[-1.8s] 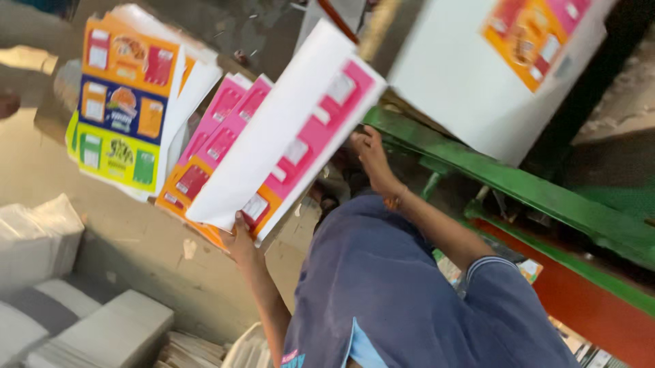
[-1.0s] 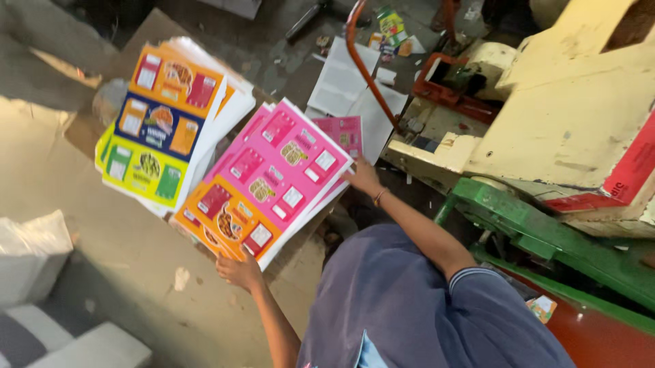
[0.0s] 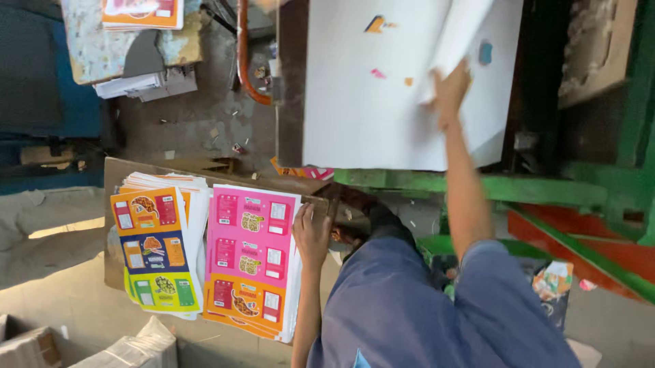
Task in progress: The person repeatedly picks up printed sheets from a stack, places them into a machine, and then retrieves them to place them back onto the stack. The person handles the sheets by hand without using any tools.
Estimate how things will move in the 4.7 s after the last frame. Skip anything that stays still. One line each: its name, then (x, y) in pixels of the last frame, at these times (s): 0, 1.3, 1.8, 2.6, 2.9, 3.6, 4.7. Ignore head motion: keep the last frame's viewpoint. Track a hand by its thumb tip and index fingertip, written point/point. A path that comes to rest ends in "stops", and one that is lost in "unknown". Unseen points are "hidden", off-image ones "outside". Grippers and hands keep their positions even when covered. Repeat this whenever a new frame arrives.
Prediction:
pink and orange printed sheet: (458, 36) (262, 239) (249, 256) (249, 256) (249, 256) hidden hidden
pink and orange printed sheet: hidden hidden hidden (295, 152) (195, 236) (266, 250) (246, 256)
pink and orange printed sheet: hidden hidden hidden (369, 99) (369, 99) hidden (498, 57)
left hand: (329, 220)/(311, 206) (251, 321)/(251, 326) (332, 229)/(314, 217) (324, 253)/(297, 251) (288, 299)/(272, 297) (259, 305)/(256, 301) (311, 242)/(301, 235)
right hand: (429, 64)/(460, 45) (327, 264)/(319, 251) (355, 310)/(339, 282) (320, 244)/(320, 211) (306, 279)/(294, 240) (314, 313)/(306, 301) (478, 41)/(509, 24)

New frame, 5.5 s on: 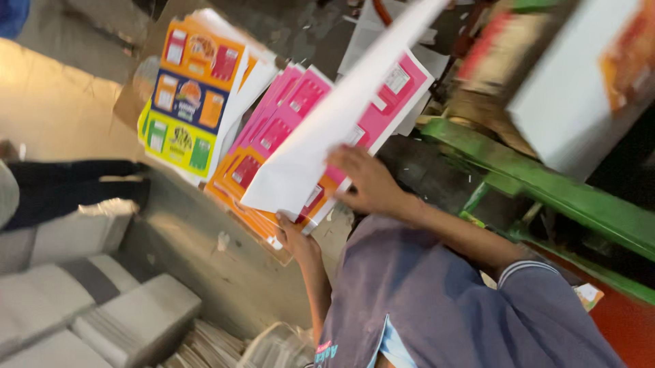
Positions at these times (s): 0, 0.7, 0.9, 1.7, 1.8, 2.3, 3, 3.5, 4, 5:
pink and orange printed sheet: (333, 133) (298, 155) (301, 157) (301, 157) (301, 157) (301, 157) hidden hidden hidden hidden
pink and orange printed sheet: (632, 56) hidden hidden (605, 78) (582, 78) (347, 116) (304, 155) (290, 158) (269, 164) (269, 164)
pink and orange printed sheet: hidden hidden hidden hidden outside outside hidden hidden (576, 101) (300, 187)
left hand: (279, 216)/(282, 207) (258, 217)/(264, 213) (274, 216)/(261, 222) (385, 185)/(381, 176) (387, 181)/(380, 161) (306, 192)/(299, 183) (274, 204)/(265, 204) (338, 193)/(316, 168) (391, 177)/(380, 149) (287, 207)/(293, 201)
right hand: (330, 196)/(328, 160) (371, 208)/(368, 188) (378, 210)/(376, 189) (598, 66)/(623, 63) (545, 100)/(568, 95) (388, 164)/(398, 139) (368, 157)/(370, 105) (358, 149)/(357, 141) (546, 75)/(577, 64) (348, 106)/(346, 113)

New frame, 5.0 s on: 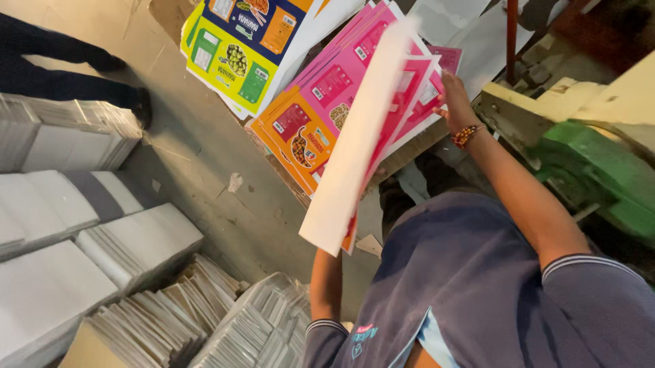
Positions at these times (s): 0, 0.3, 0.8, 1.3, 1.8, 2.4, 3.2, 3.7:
pink and orange printed sheet: (363, 143) (342, 129) (357, 96) (422, 82) (422, 82) hidden hidden hidden
pink and orange printed sheet: hidden hidden hidden hidden (339, 150) (339, 111) (351, 115) (351, 115)
left hand: (345, 163)/(348, 157) (325, 153)/(330, 154) (265, 174)/(265, 176) (441, 173)/(443, 163) (322, 167)/(316, 152) (284, 153)/(262, 153) (469, 152)/(463, 152) (425, 165)/(422, 152)
right hand: (450, 60)/(437, 69) (430, 68)/(432, 66) (420, 116)/(443, 104) unknown

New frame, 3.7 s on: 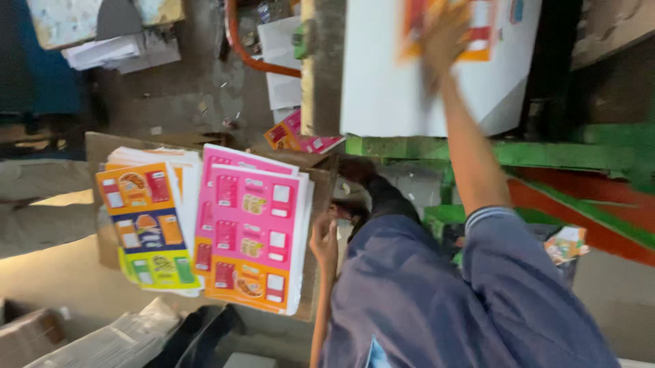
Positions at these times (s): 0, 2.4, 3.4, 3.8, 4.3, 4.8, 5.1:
pink and orange printed sheet: hidden (458, 22) (261, 236) (260, 238) (256, 235) (274, 244) (245, 237)
pink and orange printed sheet: hidden hidden hidden hidden hidden outside (265, 190)
left hand: (332, 222)/(324, 213) (340, 207)/(334, 196) (243, 284)/(225, 303) (251, 282)/(236, 294) (234, 225)/(200, 222) (335, 208)/(315, 195) (287, 236)/(268, 222)

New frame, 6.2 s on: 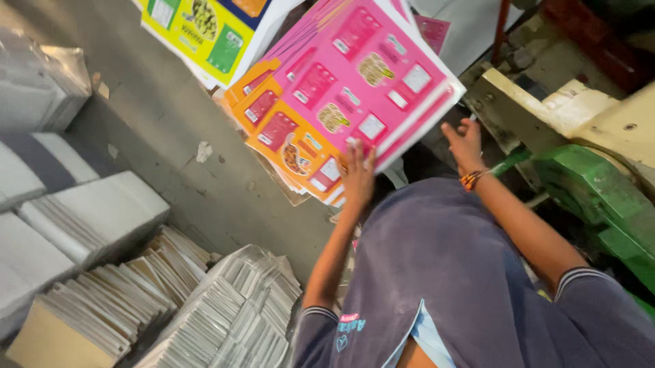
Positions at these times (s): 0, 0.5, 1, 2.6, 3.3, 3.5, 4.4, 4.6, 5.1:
pink and orange printed sheet: (343, 110) (329, 84) (354, 87) hidden hidden hidden hidden hidden hidden
pink and orange printed sheet: hidden hidden outside (332, 85) (349, 99) (349, 99) hidden hidden hidden
pink and orange printed sheet: hidden hidden hidden hidden outside (612, 32) (324, 94) (328, 95) (331, 90)
left hand: (369, 164)/(373, 140) (330, 155)/(328, 124) (432, 147)/(435, 118) (303, 159)/(290, 155) (329, 140)/(317, 128) (412, 148)/(391, 117) (277, 151)/(268, 156) (271, 139)/(261, 141) (340, 28)/outside
right hand: (442, 122)/(460, 116) (445, 196)/(452, 179) outside (369, 127)/(370, 129) outside (533, 111)/(532, 100) (393, 83)/(415, 49) (391, 39)/(412, 19) (384, 93)/(358, 100)

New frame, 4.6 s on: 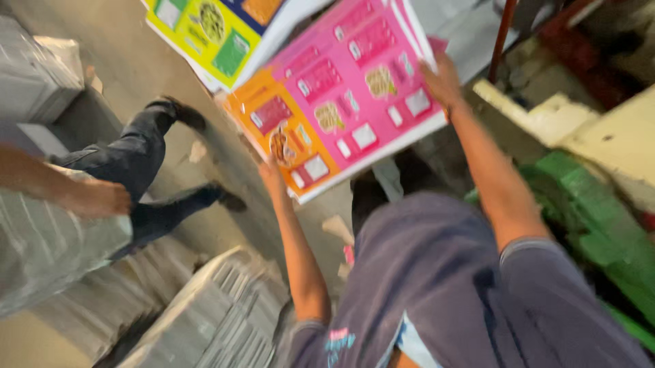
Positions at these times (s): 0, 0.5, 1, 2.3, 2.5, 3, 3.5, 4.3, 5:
pink and orange printed sheet: hidden hidden outside (341, 87) (332, 90) (314, 90) (314, 90) (314, 90) hidden
left hand: (279, 149)/(267, 150) (355, 43)/outside (370, 120)/(362, 105) (283, 145)/(275, 136) (283, 149)/(271, 146) (435, 150)/(442, 138) (391, 175)/(394, 167) (294, 182)/(278, 173) (290, 149)/(272, 143)
right hand: (404, 57)/(424, 38) (395, 108)/(367, 114) outside (437, 56)/(452, 46) (473, 72)/(464, 66) (441, 172)/(447, 165) unknown

